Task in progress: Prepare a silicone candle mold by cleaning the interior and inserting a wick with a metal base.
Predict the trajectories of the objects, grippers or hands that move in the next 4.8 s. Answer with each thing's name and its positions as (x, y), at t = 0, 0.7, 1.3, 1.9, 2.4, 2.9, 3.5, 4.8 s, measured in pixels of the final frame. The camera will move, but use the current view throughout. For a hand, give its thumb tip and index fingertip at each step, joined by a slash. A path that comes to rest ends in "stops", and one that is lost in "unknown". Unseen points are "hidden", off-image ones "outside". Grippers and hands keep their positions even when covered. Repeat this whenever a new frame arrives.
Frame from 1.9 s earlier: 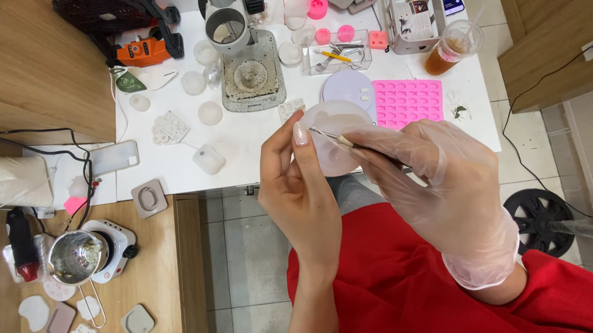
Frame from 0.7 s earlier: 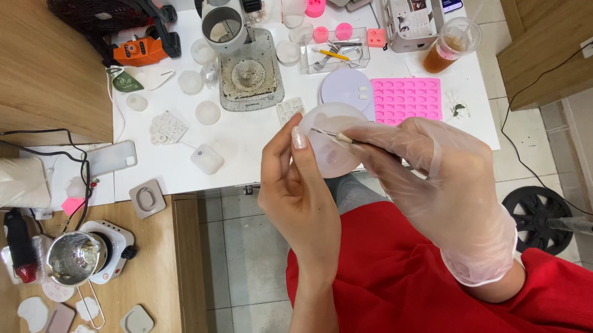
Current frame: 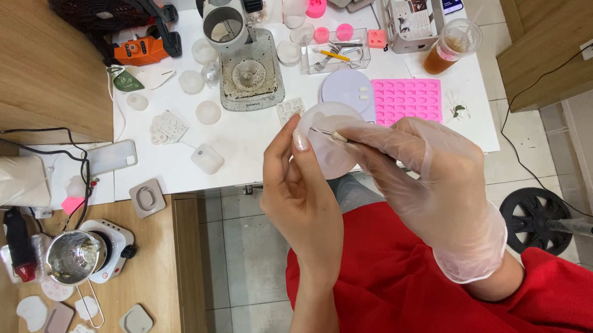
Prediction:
round translucent silicone mold: (331, 140) (313, 133) (323, 136) (324, 137) (325, 138) (325, 139) (327, 139) hidden
white candle wick: hidden (341, 162) (348, 168) (327, 183) (330, 184) (330, 185) (333, 186) hidden
small round metal wick base: hidden (349, 160) (346, 172) (343, 184) (347, 184) (348, 184) (351, 183) hidden
left hand: (305, 145)/(297, 117) (286, 135)/(278, 111) (295, 137)/(288, 111) (296, 139)/(288, 110) (296, 142)/(289, 113) stops
right hand: (356, 152)/(349, 130) (352, 156)/(348, 132) (350, 155)/(344, 134) (351, 156)/(346, 135) (347, 157)/(345, 137) (346, 157)/(344, 138) (346, 156)/(341, 134) (410, 151)/(356, 133)

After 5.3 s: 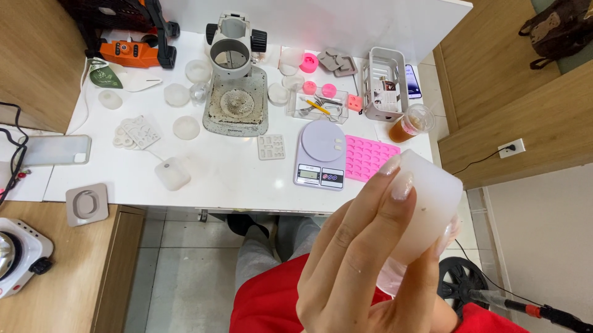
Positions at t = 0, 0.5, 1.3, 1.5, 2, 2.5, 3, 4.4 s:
round translucent silicone mold: hidden (390, 188) (288, 164) (288, 181) (327, 181) (315, 184) (338, 189) (359, 206)
thin metal pointed tool: hidden hidden (386, 134) (379, 129) (338, 102) (337, 102) (343, 100) (343, 100)
white candle wick: hidden hidden (311, 180) (309, 197) (323, 195) (307, 186) (339, 184) (367, 187)
small round metal wick base: hidden hidden (321, 175) (319, 194) (342, 218) (301, 212) hidden hidden
right hand: (443, 200)/(401, 178) (396, 201)/(394, 194) (393, 142)/(384, 131) (376, 137)/(378, 124) (339, 109)/(337, 103) (337, 114)/(335, 109) (372, 171)/(365, 158) (377, 182)/(380, 183)

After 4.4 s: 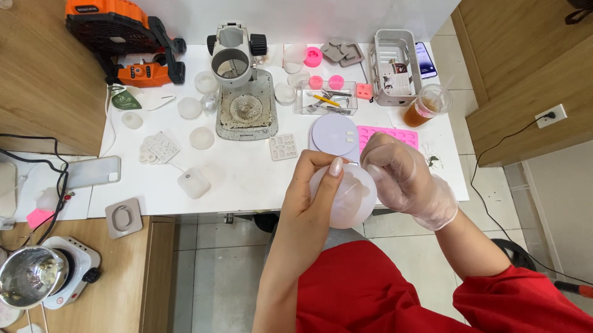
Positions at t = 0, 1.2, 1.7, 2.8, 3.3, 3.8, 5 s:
round translucent silicone mold: (345, 195) (350, 187) (342, 181) (326, 154) (320, 148) (319, 150) (345, 179)
white candle wick: (355, 176) (346, 179) (341, 174) (328, 155) (323, 154) (324, 156) (346, 142)
small round metal wick base: hidden (337, 206) (339, 197) hidden hidden hidden (355, 169)
left hand: (335, 168)/(345, 169) (322, 176)/(345, 158) (334, 189)/(336, 156) (324, 171)/(308, 128) (317, 164)/(307, 126) (321, 167)/(306, 127) (338, 198)/(332, 154)
right hand: (368, 170)/(370, 170) (358, 138)/(366, 152) (344, 133)/(352, 150) (336, 175)/(341, 164) (335, 172)/(332, 165) (328, 166)/(327, 157) (349, 118)/(349, 123)

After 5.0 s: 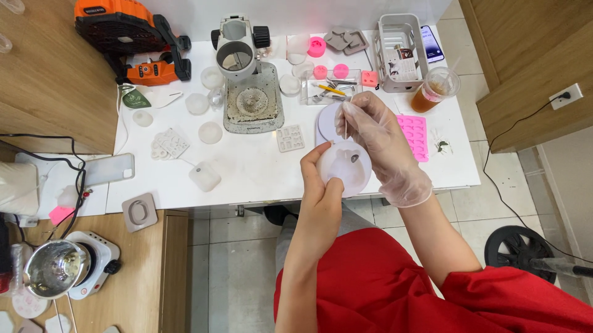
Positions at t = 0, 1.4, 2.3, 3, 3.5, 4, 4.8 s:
round translucent silicone mold: (345, 168) (340, 179) (316, 171) (291, 141) (287, 133) (279, 126) (250, 159)
white candle wick: (346, 131) (348, 171) (330, 175) hidden hidden hidden (309, 130)
small round metal wick base: (355, 158) (354, 186) (322, 180) hidden hidden hidden (303, 123)
left hand: (338, 187)/(332, 144) (336, 193)/(333, 158) (320, 188)/(312, 145) (303, 157)/(311, 136) (297, 142)/(304, 134) (291, 140)/(302, 130) (256, 165)/(237, 159)
right hand: (347, 107)/(348, 112) (353, 91)/(354, 99) (338, 180)/(335, 177) (296, 161)/(294, 168) (300, 141)/(288, 148) (302, 144)/(292, 149) (303, 112)/(286, 108)

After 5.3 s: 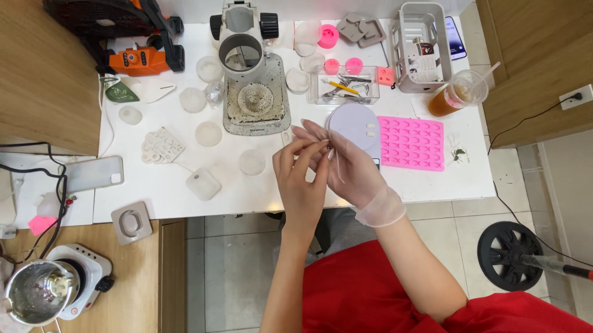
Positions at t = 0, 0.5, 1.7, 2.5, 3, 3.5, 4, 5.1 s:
white candle wick: (337, 164) (362, 202) (381, 211) (387, 223) (395, 210) (395, 213) (395, 216) (395, 200)
left hand: (330, 152)/(327, 141) (353, 172)/(352, 170) (359, 243)/(367, 243) (363, 251)/(373, 259) (360, 249)/(373, 256) (362, 250)/(376, 260) (372, 246)/(381, 253) (358, 245)/(381, 256)
right hand: (334, 132)/(308, 120) (363, 160)/(327, 131) (409, 191)/(349, 155) (417, 190)/(406, 193) (477, 181)/(407, 192) (440, 189)/(408, 191) (421, 178)/(410, 183) (452, 166)/(407, 148)

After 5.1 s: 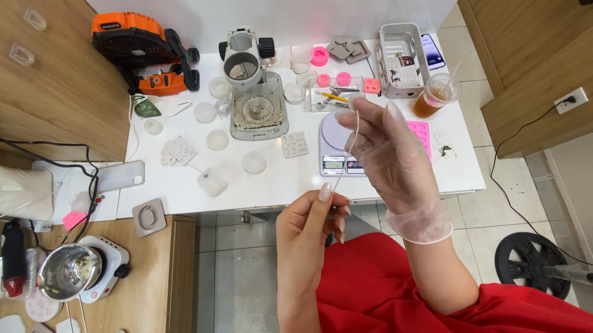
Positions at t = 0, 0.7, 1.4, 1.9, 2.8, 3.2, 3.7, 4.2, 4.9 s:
white candle wick: (350, 148) (344, 185) (337, 179) (363, 202) (338, 176) (329, 175) (332, 176) (347, 197) (329, 166)
small round metal wick base: hidden hidden (302, 185) (304, 182) (309, 178) (302, 172) (299, 169) (289, 167) (275, 173)
left hand: (324, 191)/(346, 201) (316, 190)/(333, 201) (321, 192)/(310, 171) (326, 186)/(322, 179) (320, 184)/(313, 160) (307, 183)/(298, 171) (293, 176)/(294, 167) (287, 177)/(288, 166) (270, 180)/(283, 167)
right hand: (388, 112)/(356, 104) (327, 192)/(325, 177) (341, 172)/(336, 168) (335, 191)/(329, 194) (351, 152)/(330, 136) (328, 179)/(319, 163) (319, 182)/(319, 164) (339, 160)/(325, 159) (334, 163)/(332, 145)

